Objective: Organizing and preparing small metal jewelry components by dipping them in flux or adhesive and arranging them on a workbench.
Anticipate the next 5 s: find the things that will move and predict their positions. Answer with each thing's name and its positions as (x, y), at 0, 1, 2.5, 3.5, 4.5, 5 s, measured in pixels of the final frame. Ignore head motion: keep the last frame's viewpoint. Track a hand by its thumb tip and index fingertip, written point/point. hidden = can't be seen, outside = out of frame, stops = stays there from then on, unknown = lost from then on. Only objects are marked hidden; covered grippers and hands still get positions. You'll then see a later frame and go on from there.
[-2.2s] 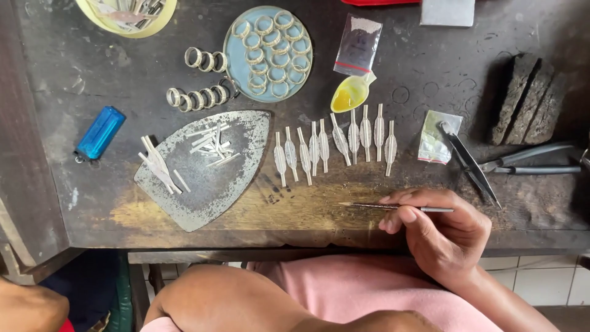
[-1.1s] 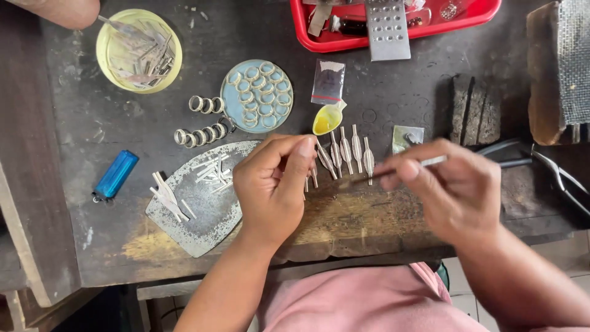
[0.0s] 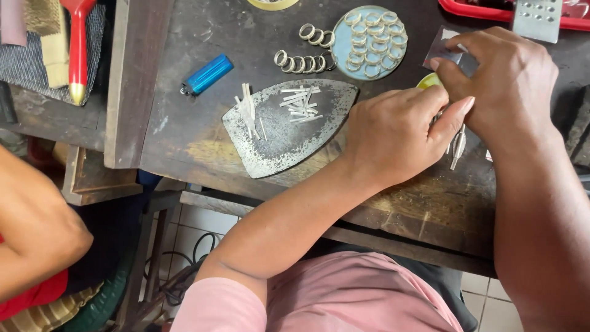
thin red-handled paintbrush: (459, 52) (459, 57) (523, 122) (464, 67) (454, 100) (447, 98)
black tweezers: (561, 150) (561, 150) (561, 150) (475, 68) (487, 69) (493, 80)
left hand: (465, 100)/(427, 118) (476, 108)/(467, 90) (452, 92)/(456, 82) (444, 85)/(446, 79) (417, 72)/(393, 132) (435, 94)/(445, 75)
right hand: (432, 62)/(451, 42) (444, 51)/(446, 49) (561, 146)/(559, 124) (506, 85)/(496, 64) (484, 97)/(485, 85) (443, 89)/(454, 97)

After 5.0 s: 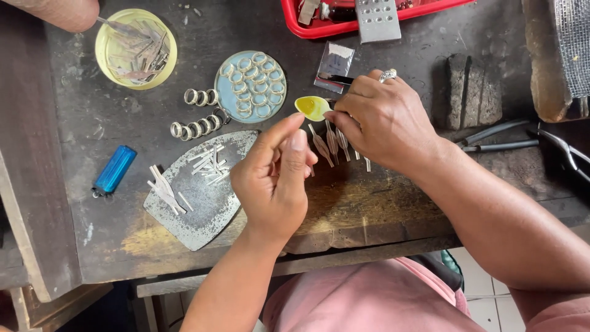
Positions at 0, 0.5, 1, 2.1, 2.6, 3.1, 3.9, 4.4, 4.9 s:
small yellow spoon: (313, 108) (313, 106) (354, 96) (428, 182) (446, 185) (461, 193) (436, 190) (425, 187) (421, 189)
small clear plastic bag: (405, 127) (405, 127) (405, 127) (405, 127) (413, 143) (408, 140) (397, 178) (397, 186) (397, 187)
left hand: (299, 141)/(302, 119) (248, 130)/(264, 123) (335, 147)/(327, 172) (407, 172)/(407, 164) (420, 166)/(405, 174) (408, 185)/(461, 157) (403, 198)/(445, 156) (391, 204)/(442, 163) (398, 202)/(445, 165)
right hand: (328, 110)/(342, 111) (328, 118)/(340, 108) (371, 111)/(380, 108) (438, 195)/(448, 193) (457, 199)/(467, 196) (478, 206)/(484, 207) (454, 201)/(466, 202) (444, 198)/(457, 198) (440, 199)/(445, 193)

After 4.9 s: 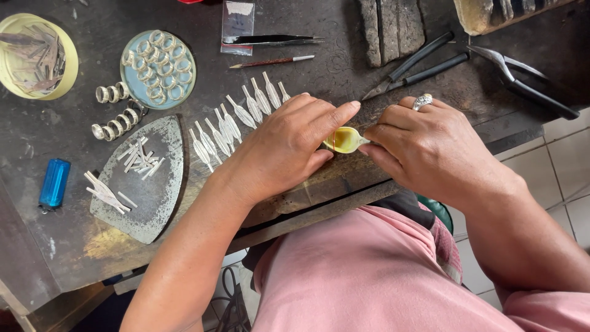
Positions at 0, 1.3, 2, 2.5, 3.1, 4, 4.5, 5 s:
small yellow spoon: (345, 139) (345, 134) (357, 142) (354, 157) (357, 167) (355, 168) (358, 169) (353, 169)
small clear plastic bag: (328, 142) (330, 137) (343, 145) (335, 162) (347, 172) stops
left hand: (330, 157)/(356, 108) (329, 161)/(356, 100) (341, 160)/(367, 110) (347, 182)/(367, 116) (346, 186)/(364, 136) (348, 179)/(369, 135) (348, 176)/(372, 142) (351, 162)/(371, 145)
right hand: (362, 145)/(370, 138) (362, 139)/(363, 128) (376, 149)/(378, 144) (380, 154)/(375, 157) (374, 165)/(373, 163) (374, 172)/(367, 167) (379, 174)/(370, 169) (367, 169)/(360, 170)

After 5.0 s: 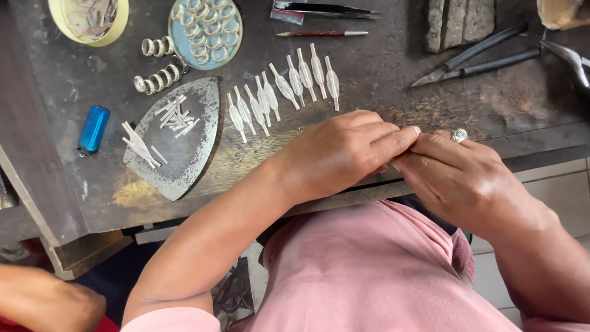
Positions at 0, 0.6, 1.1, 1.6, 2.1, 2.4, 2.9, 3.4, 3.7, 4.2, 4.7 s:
black tweezers: (326, 9) (326, 9) (326, 9) (326, 9) (326, 9) (326, 9) (297, 9) (290, 1) (298, 4) (318, 11) (318, 11)
small yellow spoon: (391, 155) (387, 154) (398, 133) (376, 98) (360, 83) stops
small clear plastic bag: (378, 159) (377, 157) (277, 47) (261, 4) stops
small zip bag with red seal: (289, 11) (289, 11) (289, 11) (289, 11) (289, 11) (289, 11) (289, 11) outside outside (311, 129) (329, 167)
left hand: (387, 149)/(415, 133) (376, 165)/(404, 125) (303, 67)/(293, 14) (303, 119)/(291, 105) (295, 176)/(291, 176) (290, 176)/(288, 176) (282, 135)/(285, 151) (278, 133)/(279, 145) (282, 146)/(286, 158) (304, 123)/(291, 86) (302, 170)/(302, 159)
right hand: (406, 157)/(397, 158) (414, 159)/(405, 155) (423, 144)/(419, 138) (395, 107)/(396, 105) (347, 147)/(355, 116) (332, 148)/(326, 119) (297, 23)/(300, 27) (301, 10)/(310, 25) outside/(311, 1) (337, 117)/(338, 125) (332, 163)/(330, 165)

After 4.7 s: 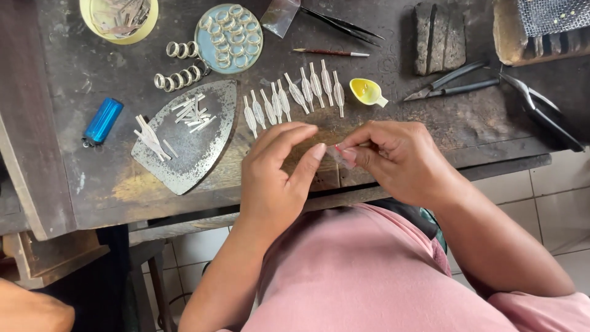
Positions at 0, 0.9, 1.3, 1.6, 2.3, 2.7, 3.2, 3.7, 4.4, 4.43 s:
small zip bag with red seal: (342, 155) (321, 168) (309, 166) (304, 162) (292, 154) (289, 153) (289, 152) (293, 145) stops
left hand: (323, 151)/(321, 144) (316, 181)/(316, 187) (317, 182)/(307, 179) (322, 176)/(318, 151) (305, 160)/(287, 142) (302, 158)/(284, 141) (302, 157)/(284, 140) (307, 152)/(291, 132) (309, 148)/(290, 126) (309, 149)/(291, 126)
right hand: (344, 152)/(342, 154) (328, 186)/(331, 189) (336, 168)/(325, 167) (335, 161)/(333, 170) (324, 172)/(336, 122) (320, 153)/(331, 107) (326, 167)/(331, 127) (314, 170)/(323, 124) (314, 138)/(299, 137) (312, 138)/(299, 137)

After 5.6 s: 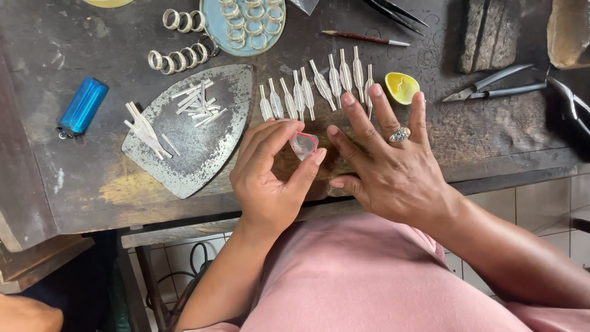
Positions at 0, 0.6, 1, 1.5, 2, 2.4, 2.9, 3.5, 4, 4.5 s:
small zip bag with red seal: (303, 145) (318, 147) (339, 150) (339, 155) (323, 145) (312, 142) (331, 145) (334, 154) (329, 146) (328, 144)
left hand: (318, 147)/(300, 126) (333, 150)/(315, 128) (353, 154)/(339, 129) (353, 158)/(341, 134) (338, 146)/(319, 128) (326, 142)/(306, 124) (341, 148)/(326, 130) (346, 158)/(334, 132) (341, 147)/(326, 128) (340, 145)/(322, 128)
right hand: (331, 188)/(327, 127) (379, 138)/(355, 124) (373, 143)/(350, 143) (360, 153)/(340, 148) (400, 133)/(377, 119) (363, 158)/(359, 125) (396, 140)/(377, 121) (351, 154)/(340, 149) (415, 137)/(377, 130) (393, 150)/(364, 133)

